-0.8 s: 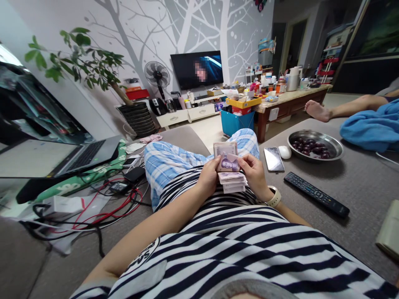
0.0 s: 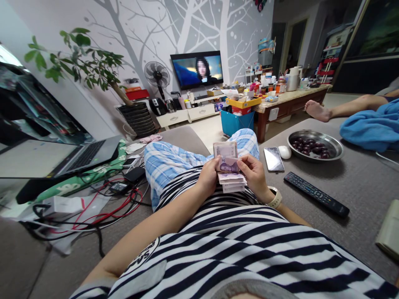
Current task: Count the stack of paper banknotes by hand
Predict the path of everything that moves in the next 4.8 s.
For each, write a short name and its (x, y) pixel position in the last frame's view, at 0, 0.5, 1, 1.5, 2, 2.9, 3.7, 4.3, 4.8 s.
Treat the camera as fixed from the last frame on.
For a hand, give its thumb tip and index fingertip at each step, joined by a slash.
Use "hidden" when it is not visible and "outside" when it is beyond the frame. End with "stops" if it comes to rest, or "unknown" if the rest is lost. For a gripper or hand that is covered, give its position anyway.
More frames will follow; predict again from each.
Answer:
left hand: (224, 155)/(226, 160) (224, 155)/(227, 159) (227, 160)/(227, 160) (228, 163)/(228, 160) (224, 156)/(226, 160) (224, 157)/(226, 160) (225, 157)/(226, 160) (227, 163)/(227, 158) (224, 155)/(226, 158)

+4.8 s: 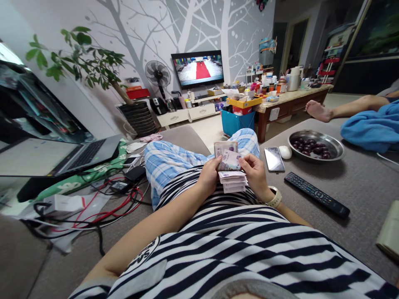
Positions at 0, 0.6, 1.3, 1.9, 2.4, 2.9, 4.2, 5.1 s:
left hand: (224, 154)/(226, 158) (224, 156)/(226, 158) (225, 157)/(226, 161) (224, 155)/(226, 159) (229, 161)/(228, 159) (227, 156)/(227, 159) (224, 156)/(226, 160) (228, 159)/(228, 158)

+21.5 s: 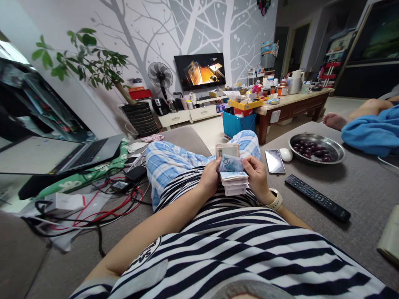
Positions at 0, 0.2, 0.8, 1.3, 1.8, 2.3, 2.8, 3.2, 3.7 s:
left hand: (224, 157)/(227, 159) (224, 158)/(227, 161) (225, 158)/(227, 161) (224, 156)/(227, 160) (230, 163)/(230, 161) (224, 156)/(227, 160) stops

